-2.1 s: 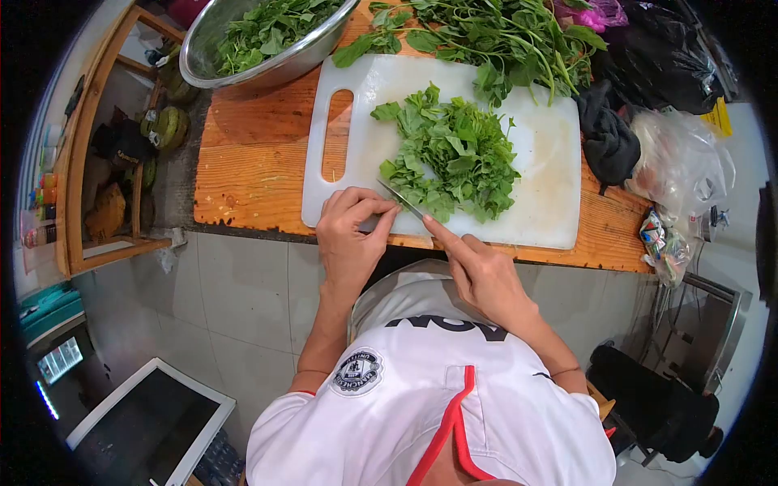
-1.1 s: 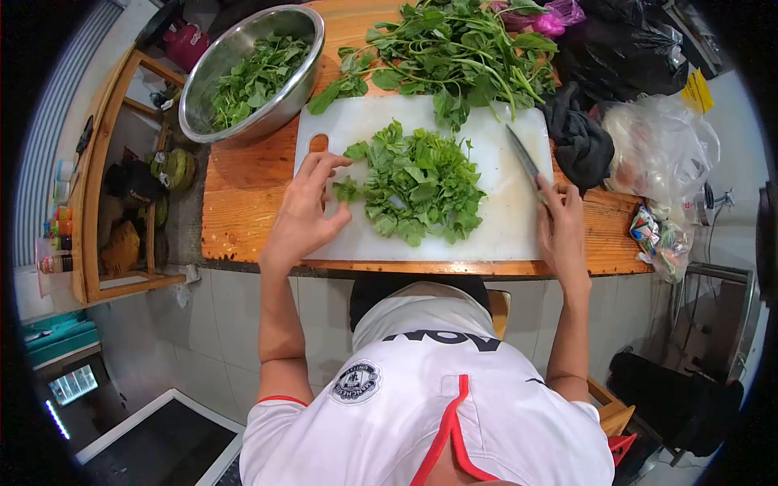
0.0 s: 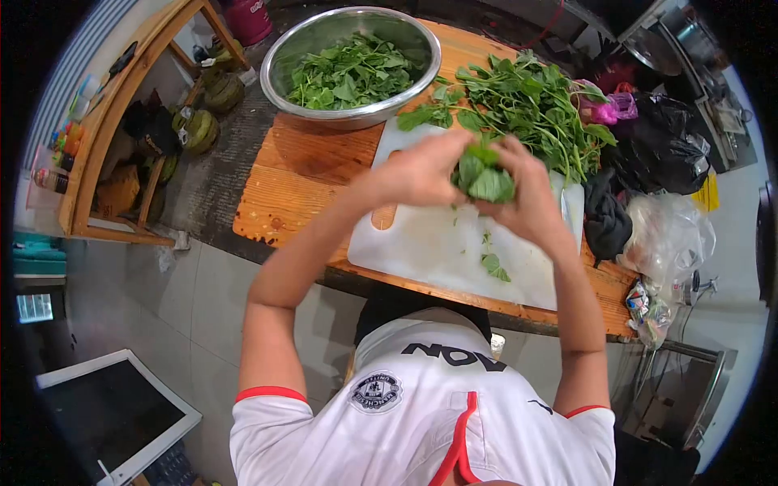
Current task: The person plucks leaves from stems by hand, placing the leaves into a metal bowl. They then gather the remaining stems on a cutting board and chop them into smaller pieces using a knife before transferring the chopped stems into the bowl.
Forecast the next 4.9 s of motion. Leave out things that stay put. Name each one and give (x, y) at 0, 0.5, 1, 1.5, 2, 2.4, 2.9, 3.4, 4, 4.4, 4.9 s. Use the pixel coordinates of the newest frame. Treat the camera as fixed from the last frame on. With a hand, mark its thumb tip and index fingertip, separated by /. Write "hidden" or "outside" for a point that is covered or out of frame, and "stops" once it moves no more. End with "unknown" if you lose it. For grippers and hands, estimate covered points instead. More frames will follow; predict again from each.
pile of chopped greens: (484, 173) (354, 72) (370, 76) hidden hidden hidden hidden hidden hidden hidden hidden
small clump of chopped green scraps: (492, 264) (492, 264) (467, 172) (500, 248) (481, 236) (499, 239) (444, 63) hidden hidden hidden hidden
left hand: (463, 198)/(476, 149) (325, 82)/(333, 44) (423, 168)/(436, 152) (440, 206)/(467, 181) (367, 227)/(376, 202) (376, 218)/(384, 201) (344, 202)/(349, 192) unknown
right hand: (476, 199)/(473, 153) (374, 55)/(376, 38) (447, 203)/(448, 172) (511, 281)/(512, 242) (461, 265)/(453, 230) (478, 241)/(494, 235) (413, 61)/(423, 72) unknown

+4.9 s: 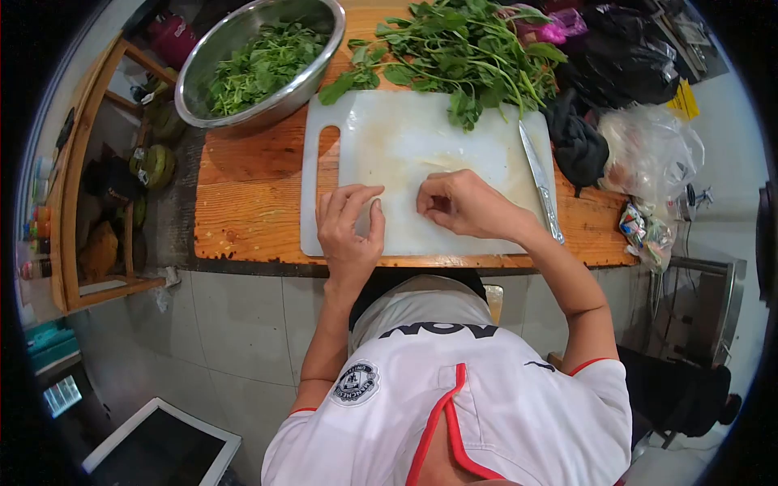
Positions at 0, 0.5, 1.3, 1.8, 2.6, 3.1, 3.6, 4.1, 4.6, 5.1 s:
steel kitchen knife: (540, 182) (554, 191) (566, 198) (637, 274) (605, 301) (563, 171) (425, 72) (521, 45) (601, 42) (598, 73)
white plastic cutting board: (428, 173) (428, 173) (431, 188) (430, 230) (440, 226) (423, 217) (411, 200) (427, 194) (436, 197) (436, 197)
small bunch of leafy stems: hidden hidden hidden hidden hidden hidden hidden (489, 57) (504, 54) (346, 170)
left hand: (372, 204)/(377, 191) (284, 168)/(280, 155) (314, 191)/(298, 184) (278, 244)/(296, 222) (284, 236)/(312, 176) (296, 236)/(302, 186) (294, 213)/(294, 205) (309, 194)/(287, 198) (406, 122)/(410, 82) (320, 45)/(357, 43)
right hand: (435, 217)/(431, 209) (265, 20)/(265, 19) (558, 212)/(564, 198) (588, 242)/(564, 251) (564, 313)/(510, 267) (506, 161)/(503, 148) (419, 110)/(425, 100) (497, 76)/(510, 74) (544, 61)/(546, 64) (524, 46)/(518, 39)

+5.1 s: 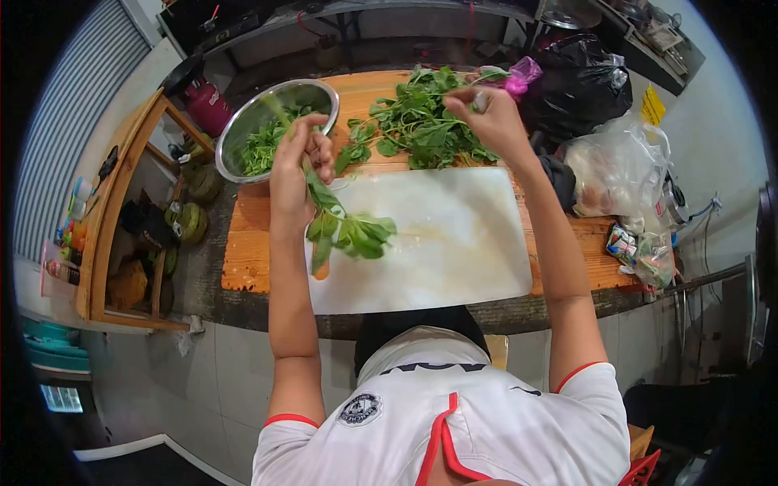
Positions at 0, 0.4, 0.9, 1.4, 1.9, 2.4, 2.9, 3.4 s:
steel kitchen knife: (479, 101) (450, 113) (467, 56) (410, 69) (435, 67) (351, 152) (428, 304) (432, 211)
small bunch of leafy stems: (331, 209) (334, 210) (340, 209) (396, 188) (382, 189) (395, 186) (352, 210) (316, 227)
left hand: (307, 126)/(331, 123) (306, 145)/(330, 139) (338, 135)/(360, 133) (381, 144)/(411, 133) (392, 177)/(404, 167) (342, 180)/(404, 210) (349, 188)/(372, 178) (312, 202)/(327, 189)
right hand: (454, 103)/(454, 99) (477, 135)/(472, 117) (469, 92)/(474, 81) (410, 125)/(408, 94) (411, 126)/(412, 114) (406, 172)/(397, 153) (437, 295)/(415, 284) (420, 243)/(415, 224)

